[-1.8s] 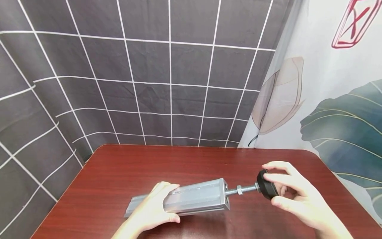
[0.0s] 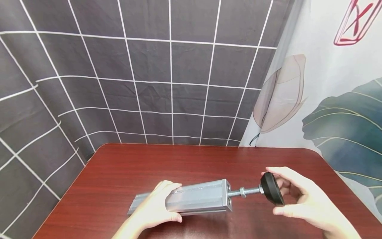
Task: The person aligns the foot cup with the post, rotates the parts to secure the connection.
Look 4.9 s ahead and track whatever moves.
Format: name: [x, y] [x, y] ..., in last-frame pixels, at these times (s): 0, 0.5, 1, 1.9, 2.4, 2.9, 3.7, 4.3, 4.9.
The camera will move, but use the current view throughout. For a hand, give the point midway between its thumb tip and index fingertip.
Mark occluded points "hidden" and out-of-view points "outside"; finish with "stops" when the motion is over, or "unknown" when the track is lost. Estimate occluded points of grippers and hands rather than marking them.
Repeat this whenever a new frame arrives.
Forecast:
black foot cup with threaded rod: [269, 189] [268, 187] [269, 192] [268, 190] [268, 191] [271, 194] [274, 199] [271, 189] [274, 192]
right hand: [274, 191] [274, 195] [278, 193] [275, 192] [274, 193] [273, 195] [283, 200] [277, 188] [282, 195]

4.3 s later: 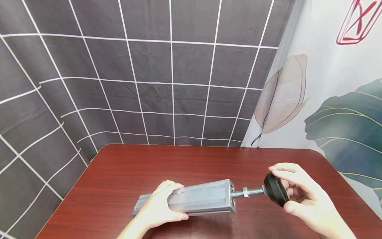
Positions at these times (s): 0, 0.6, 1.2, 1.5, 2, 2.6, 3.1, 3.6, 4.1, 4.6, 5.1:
right hand: [278, 190] [283, 196] [280, 190] [282, 194] [279, 192] [282, 194] [277, 191] [280, 191] [278, 191] [280, 192] [281, 195]

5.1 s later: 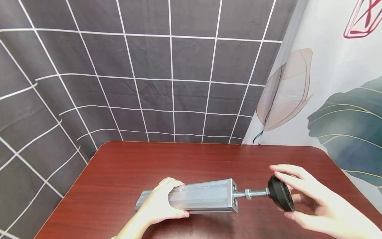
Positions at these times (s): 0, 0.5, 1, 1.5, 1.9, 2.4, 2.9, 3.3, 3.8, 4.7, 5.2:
right hand: [283, 195] [275, 185] [283, 193] [282, 197] [285, 199] [286, 200] [282, 194] [285, 202] [280, 189] [282, 196] [281, 193]

